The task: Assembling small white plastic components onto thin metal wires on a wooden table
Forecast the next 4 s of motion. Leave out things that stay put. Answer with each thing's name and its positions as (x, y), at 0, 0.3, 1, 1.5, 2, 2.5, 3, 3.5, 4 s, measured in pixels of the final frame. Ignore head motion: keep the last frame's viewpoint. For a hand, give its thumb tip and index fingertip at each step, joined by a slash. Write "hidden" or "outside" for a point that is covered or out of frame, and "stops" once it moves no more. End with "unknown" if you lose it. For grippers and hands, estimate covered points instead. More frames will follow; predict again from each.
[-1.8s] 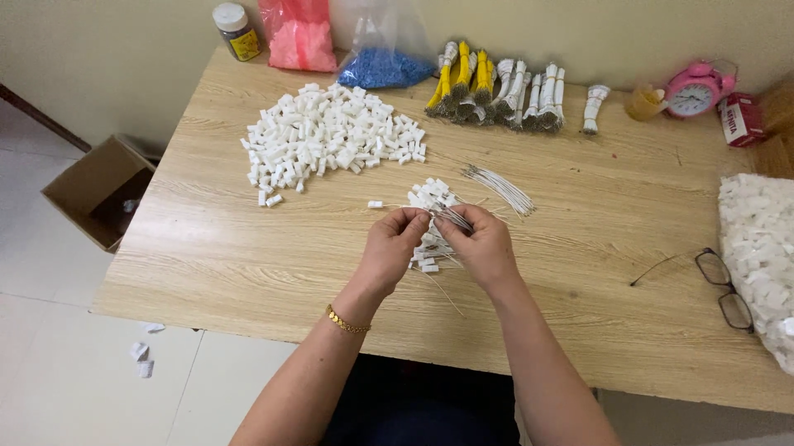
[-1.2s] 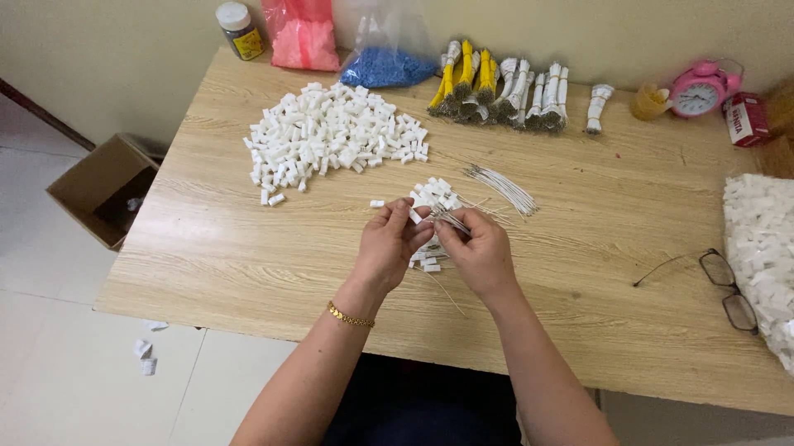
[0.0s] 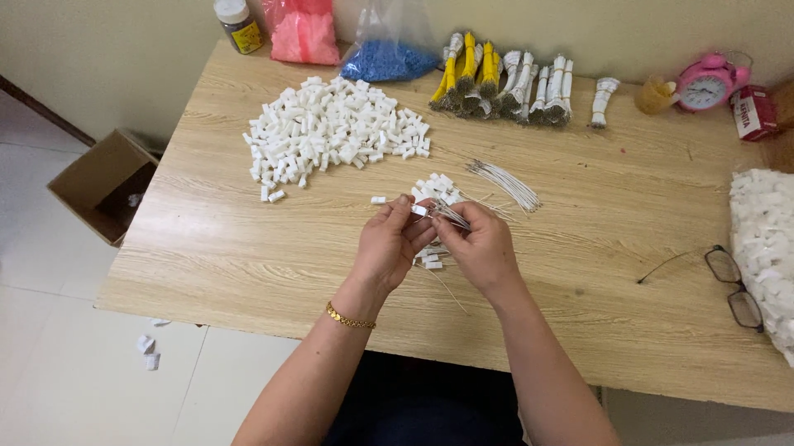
bunch of thin white wires: (452, 216) (449, 217) (448, 211) (451, 202) (486, 168) (447, 217) (449, 207) (453, 206) (469, 209)
left hand: (405, 197)/(413, 199) (409, 197)/(412, 198) (415, 202)/(421, 207) (356, 166)/(346, 150) (351, 155)/(351, 147) (432, 211)/(432, 206) (438, 213)/(438, 212) (436, 216)/(436, 212) (430, 211)/(433, 213)
right hand: (436, 219)/(441, 218) (433, 221)/(437, 223) (441, 215)/(441, 216) (450, 204)/(444, 205) (484, 176)/(476, 173) (443, 220)/(441, 215) (452, 210)/(446, 209) (447, 211)/(448, 218) (452, 208)/(457, 212)

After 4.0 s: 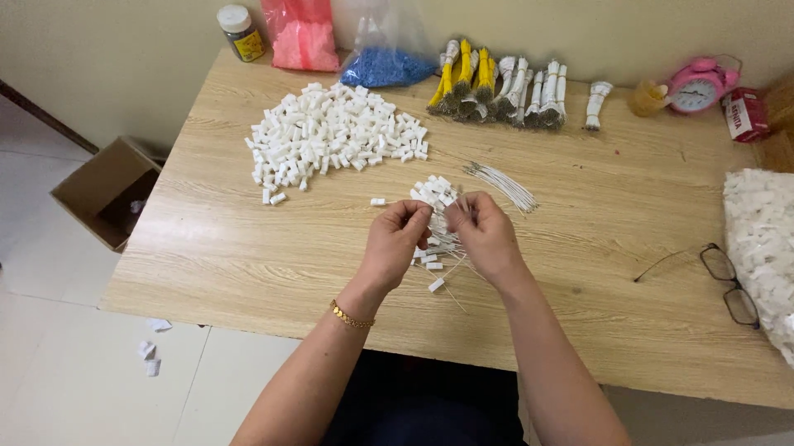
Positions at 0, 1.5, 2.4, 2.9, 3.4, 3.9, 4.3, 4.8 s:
bunch of thin white wires: (465, 207) (454, 220) (448, 213) (447, 203) (469, 171) (449, 212) (459, 223) (463, 223)
left hand: (428, 209)/(431, 212) (418, 211)/(412, 198) (422, 208)/(415, 205) (361, 162)/(360, 146) (368, 169)/(365, 159) (419, 210)/(426, 204) (431, 218)/(435, 218) (431, 220)/(434, 221)
right hand: (449, 206)/(454, 210) (439, 225)/(446, 218) (436, 215)/(443, 215) (446, 207)/(442, 204) (471, 174)/(462, 174) (447, 214)/(442, 211) (458, 229)/(450, 224) (451, 223)/(450, 217)

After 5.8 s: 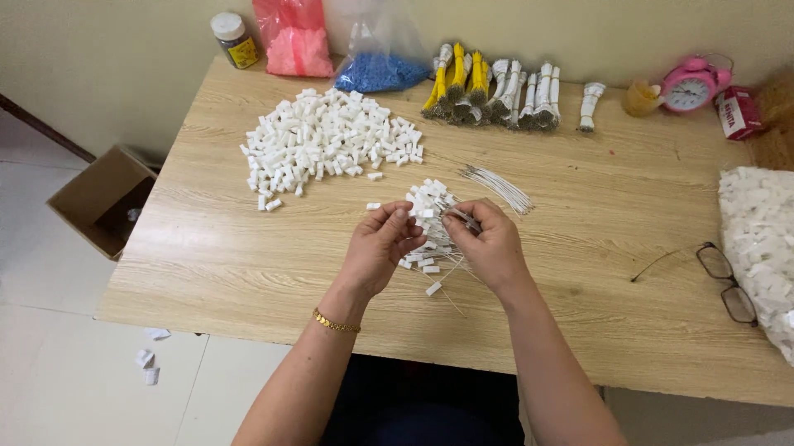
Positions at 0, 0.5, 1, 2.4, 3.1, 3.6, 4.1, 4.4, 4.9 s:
bunch of thin white wires: (462, 217) (454, 220) (451, 224) (447, 216) (454, 219) (444, 221) (445, 214) (444, 212) (447, 219)
left hand: (402, 211)/(409, 206) (400, 209)/(410, 207) (403, 215)/(405, 208) (407, 211)/(405, 203) (384, 209)/(384, 202) (423, 216)/(423, 209) (422, 214)/(424, 213) stops

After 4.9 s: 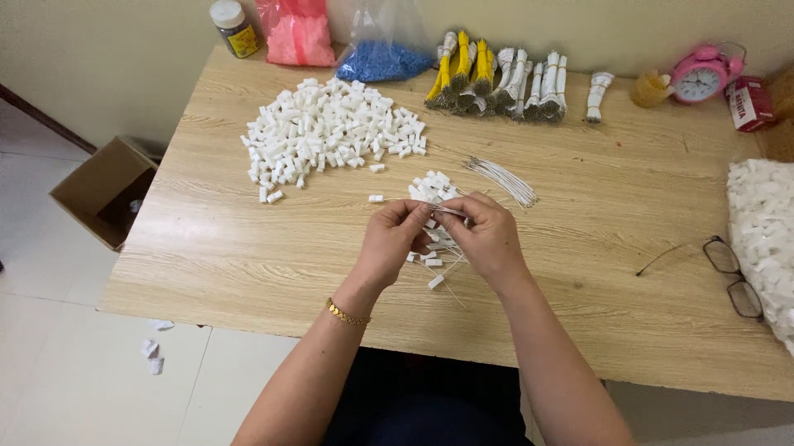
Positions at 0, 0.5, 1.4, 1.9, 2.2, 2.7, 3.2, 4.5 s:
bunch of thin white wires: (450, 212) (452, 212) (452, 209) (446, 204) (441, 204) (445, 194) (461, 182) (466, 204)
small white plastic connector: (377, 167) (377, 167) (377, 167) (377, 167) (377, 167) (379, 164) hidden (424, 201)
left hand: (427, 207)/(430, 210) (411, 203)/(413, 188) (416, 210)/(417, 181) (420, 212)/(422, 186) (421, 214)/(424, 190) (378, 174)/(378, 160) (384, 171)/(386, 165) (420, 200)/(418, 190)
right hand: (438, 213)/(438, 210) (443, 216)/(441, 213) (435, 219)/(438, 213) (441, 212)/(442, 212) (439, 213)/(440, 214) (446, 201)/(444, 198) (464, 186)/(459, 183) (452, 206)/(452, 207)

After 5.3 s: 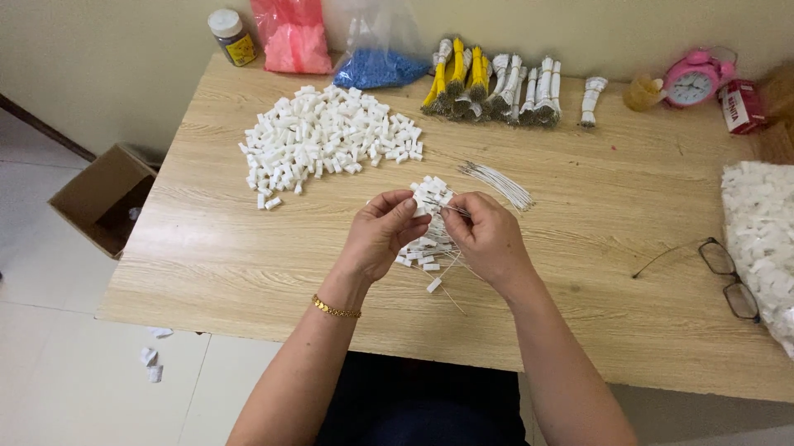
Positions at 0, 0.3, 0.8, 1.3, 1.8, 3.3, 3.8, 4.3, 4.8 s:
bunch of thin white wires: (455, 209) (448, 215) (444, 212) (442, 215) (435, 213) (442, 215) (442, 210) (451, 217) (458, 214)
left hand: (413, 201)/(413, 196) (415, 202)/(413, 198) (416, 205)/(412, 201) (420, 204)/(413, 198) (389, 197)/(385, 192) (414, 206)/(417, 206) (426, 212)/(428, 213) (423, 212)/(426, 210) (415, 215)/(419, 204)
right hand: (448, 211)/(450, 210) (438, 216)/(440, 216) (430, 216)/(437, 218) (434, 221)/(436, 220) (432, 217)/(431, 219) (440, 220)/(438, 214) (442, 213)/(441, 214) (434, 220)/(436, 211) (447, 214)/(448, 210)

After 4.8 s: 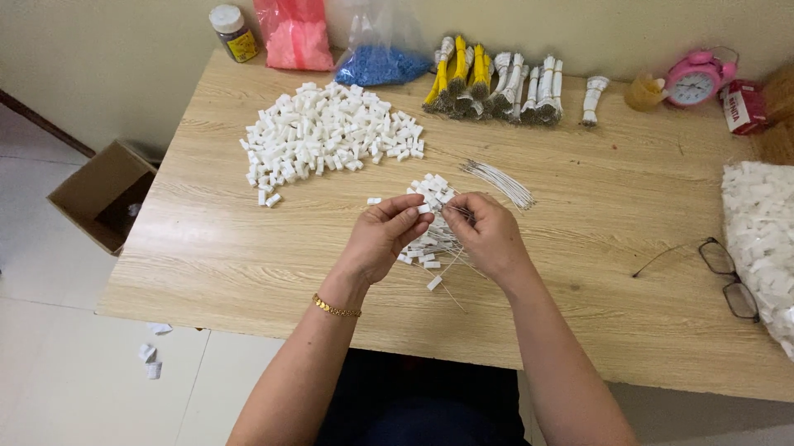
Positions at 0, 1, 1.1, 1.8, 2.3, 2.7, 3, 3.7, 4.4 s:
bunch of thin white wires: (459, 211) (452, 214) (452, 215) (448, 197) (455, 198) (451, 202) (452, 205) (445, 212) (453, 210)
small white plastic connector: (273, 199) (273, 199) (273, 199) (315, 206) (337, 209) (363, 214) (363, 213) (386, 212) (420, 210)
left hand: (416, 211)/(420, 200) (418, 209)/(422, 204) (419, 209)/(423, 205) (275, 209)/(272, 204) (323, 211)/(326, 208) (337, 213)/(337, 197) (372, 222)/(362, 202) (427, 212)/(426, 207) (412, 207)/(421, 201)

